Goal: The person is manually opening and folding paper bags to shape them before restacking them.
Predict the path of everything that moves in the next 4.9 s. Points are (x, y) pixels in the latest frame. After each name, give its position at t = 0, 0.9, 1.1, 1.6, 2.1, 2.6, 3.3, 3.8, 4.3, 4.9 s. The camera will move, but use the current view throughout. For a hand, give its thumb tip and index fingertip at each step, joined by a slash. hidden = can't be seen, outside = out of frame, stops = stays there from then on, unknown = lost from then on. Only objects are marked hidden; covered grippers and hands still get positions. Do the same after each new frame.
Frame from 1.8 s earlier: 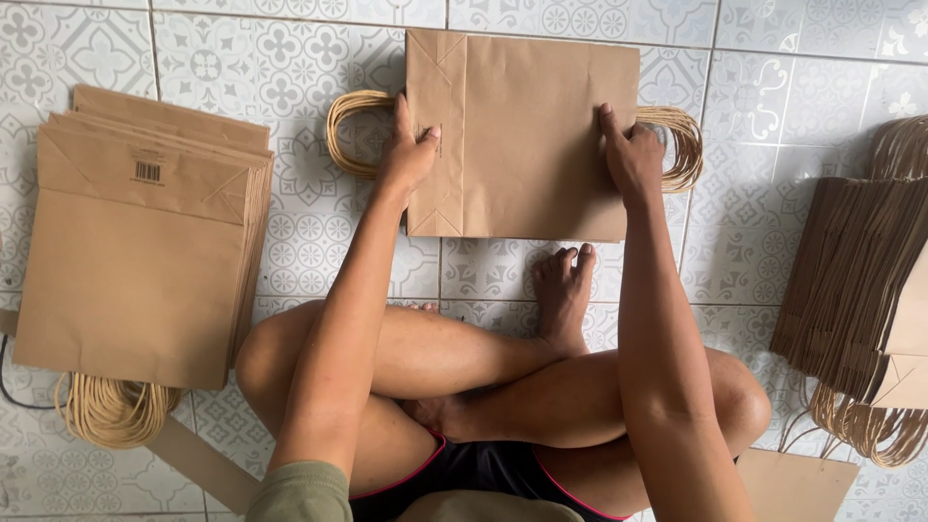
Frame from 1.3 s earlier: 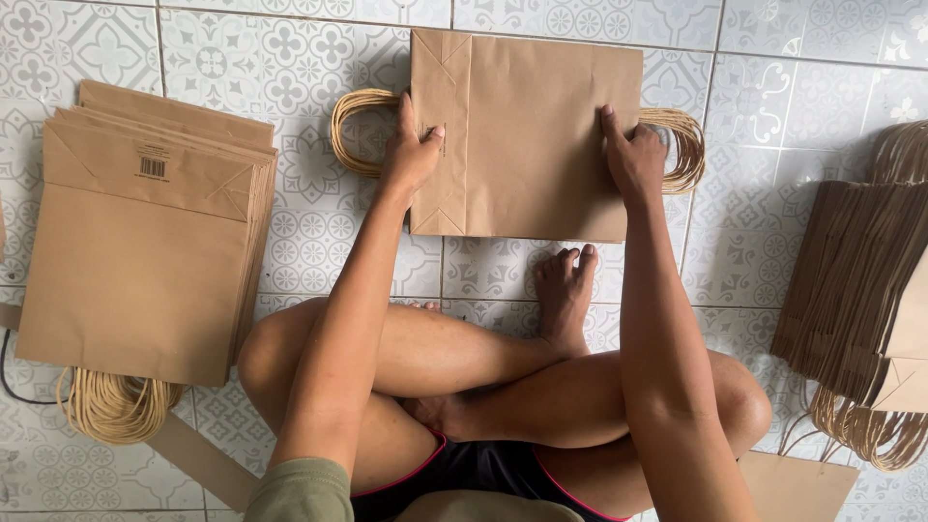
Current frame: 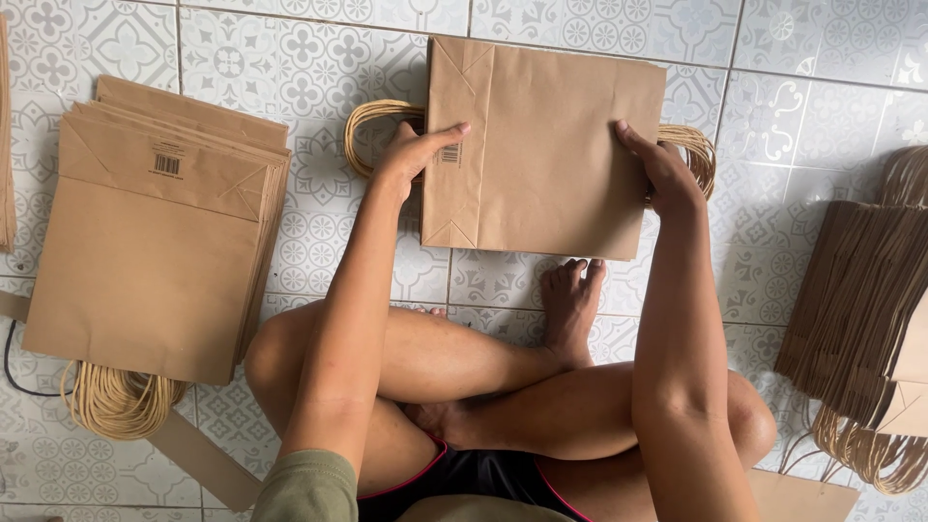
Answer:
stack of brown paper bags with handles at both ends: (541, 148) (604, 86) (573, 111) (570, 128) (579, 125) (553, 127) (538, 129) (538, 126) (533, 125) (553, 129)
left hand: (473, 133)/(434, 138) (491, 137)/(458, 116) (495, 156)/(465, 133) (467, 153)/(451, 131) (458, 154)/(449, 136) (507, 111)/(453, 109) (467, 120)/(436, 124) (461, 121)/(438, 111) (445, 116)/(420, 107) (156, 378)/(155, 353)
right hand: (611, 125)/(633, 145) (664, 158)/(702, 117) (630, 177)/(657, 137) (630, 181)/(649, 151) (631, 174)/(653, 142) (624, 135)/(639, 131) (598, 131)/(621, 137) (604, 97)/(632, 124) (620, 104)/(642, 133) (357, 124)/(365, 114)

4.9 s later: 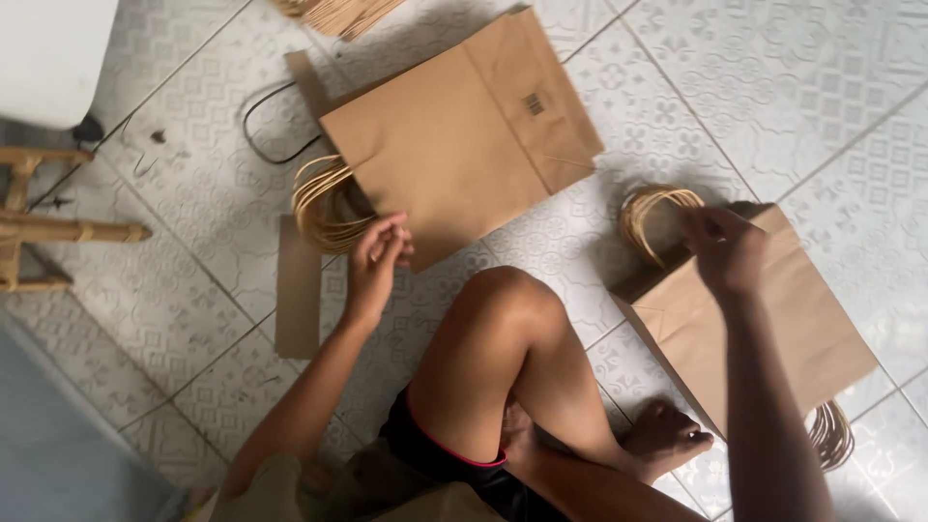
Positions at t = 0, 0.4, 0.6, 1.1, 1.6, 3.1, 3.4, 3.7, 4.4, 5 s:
single brown paper bag with handles: (452, 148) (444, 144) (445, 146) (532, 151) outside (832, 382) (818, 371) (834, 377) stops
left hand: (400, 236)/(405, 217) (400, 257)/(389, 238) (399, 256)/(380, 240) (424, 270)/(396, 244) (690, 430)/(669, 377) (796, 390)/(802, 355) (763, 346)/(773, 310) (777, 361)/(803, 311) (762, 336)/(775, 298) (767, 348)/(778, 315)
right hand: (688, 219)/(692, 217) (547, 169)/(568, 147) (541, 171)/(566, 149) (642, 271)/(670, 267) outside/(855, 520) (853, 502)/(846, 484) (871, 517)/(849, 481) (871, 509)/(926, 516) outside/(891, 492) outside/(894, 495)

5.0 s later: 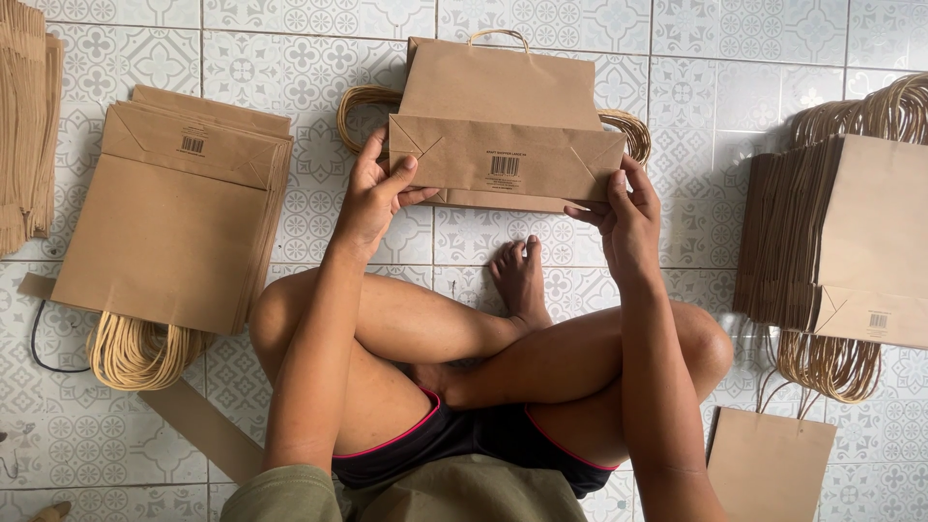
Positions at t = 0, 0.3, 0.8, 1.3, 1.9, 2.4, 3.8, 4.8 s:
single brown paper bag with handles: (502, 123) (503, 128) (502, 126) (503, 131) (496, 144) (497, 139) (525, 130) (458, 235)
left hand: (409, 160)/(399, 129) (421, 190)/(408, 187) (426, 180)/(414, 169) (415, 165)/(399, 125) (427, 172)/(400, 162) (426, 194)/(395, 109) (396, 184)/(436, 163) (328, 231)/(331, 181)
right hand: (623, 173)/(611, 153) (594, 198)/(610, 198) (583, 198)/(602, 187) (588, 187)/(623, 136) (571, 186)/(599, 168) (587, 189)/(620, 148) (425, 328)/(432, 239) (751, 241)/(731, 243)

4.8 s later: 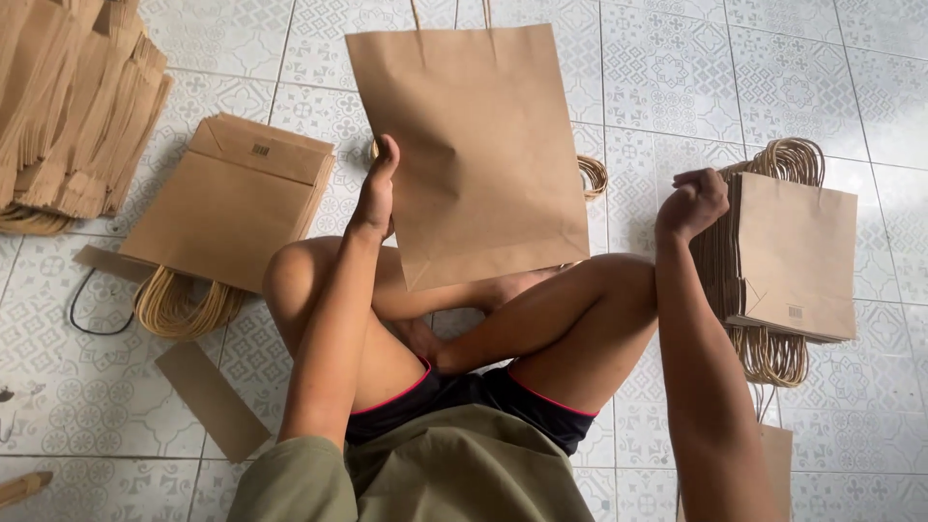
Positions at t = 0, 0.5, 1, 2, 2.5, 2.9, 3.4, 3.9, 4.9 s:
single brown paper bag with handles: (476, 155) (514, 145) (502, 152) (506, 166) (493, 197) (473, 195) (490, 160) (520, 136) (536, 128)
left hand: (390, 129)/(386, 120) (419, 123)/(411, 114) (430, 144)/(436, 144) (434, 229)/(434, 215) (435, 211)/(430, 204) (441, 176)/(405, 126) (478, 212)/(482, 170) (504, 226)/(513, 183) (504, 200)/(532, 142)
right hand: (690, 183)/(676, 184) (637, 185)/(625, 173) (547, 222)/(561, 196) (551, 194)/(557, 173) (540, 241)/(543, 229) (530, 227)/(522, 215) (477, 296)/(486, 205) (506, 219)/(523, 186) (518, 210)/(536, 188)

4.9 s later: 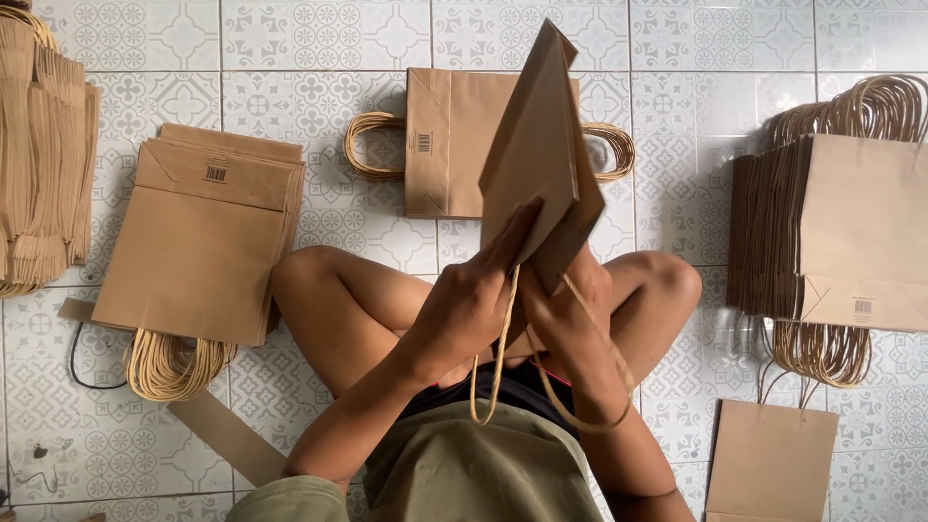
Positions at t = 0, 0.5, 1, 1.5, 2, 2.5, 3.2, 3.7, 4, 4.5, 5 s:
single brown paper bag with handles: (541, 167) (543, 187) (543, 179) (466, 280) (468, 291) (499, 201) (506, 143) (498, 143) (491, 146) (497, 149) (500, 152)
left hand: (502, 268)/(535, 200) (421, 219)/(445, 139) (490, 224)/(508, 175) (383, 267)/(396, 238) (320, 250)/(343, 234) (339, 184)/(337, 168) (369, 139)/(372, 112) (353, 138)/(367, 105) (360, 147)/(366, 118) (455, 167)/(433, 130) (446, 164)/(436, 134)
right hand: (522, 266)/(543, 239) (642, 238)/(663, 176) (459, 309)/(498, 201) (592, 220)/(592, 198) (551, 261)/(563, 235) (578, 184)/(605, 161) (567, 154)/(593, 128) (558, 159)/(578, 133) (538, 165)/(566, 137) (531, 168)/(561, 139) (534, 167)/(557, 134)

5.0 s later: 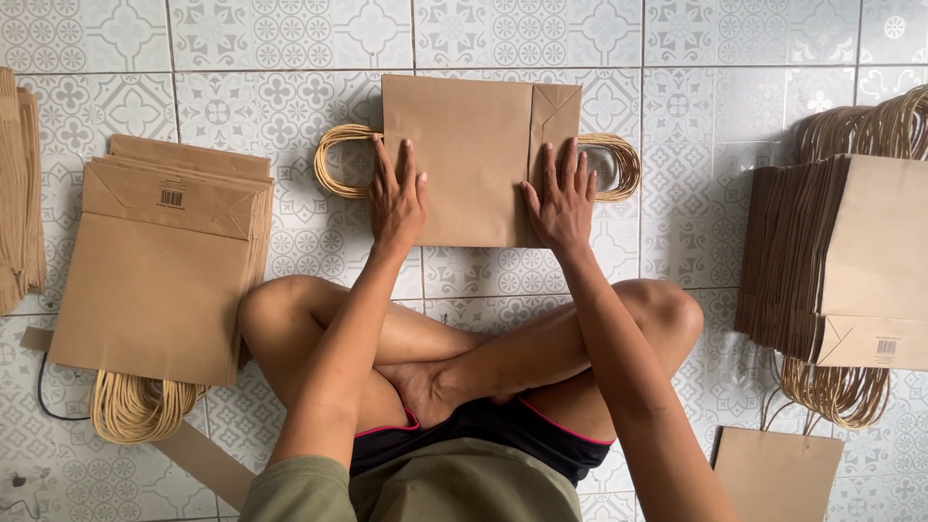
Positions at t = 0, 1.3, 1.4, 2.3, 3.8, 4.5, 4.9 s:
single brown paper bag with handles: (481, 162) (486, 166) (482, 168) (478, 166) (472, 138) (530, 111) (530, 111)
left hand: (421, 174)/(408, 140) (476, 167)/(480, 128) (475, 167)/(479, 128) (473, 126)/(464, 83) (397, 189)/(387, 152) (176, 402)/(169, 386) (187, 407)/(184, 390)
right hand: (520, 182)/(548, 143) (508, 111)/(540, 67) (506, 94)/(534, 53) (506, 100)/(537, 54) (519, 261)/(527, 207) (354, 246)/(349, 242) (194, 252)/(189, 205)

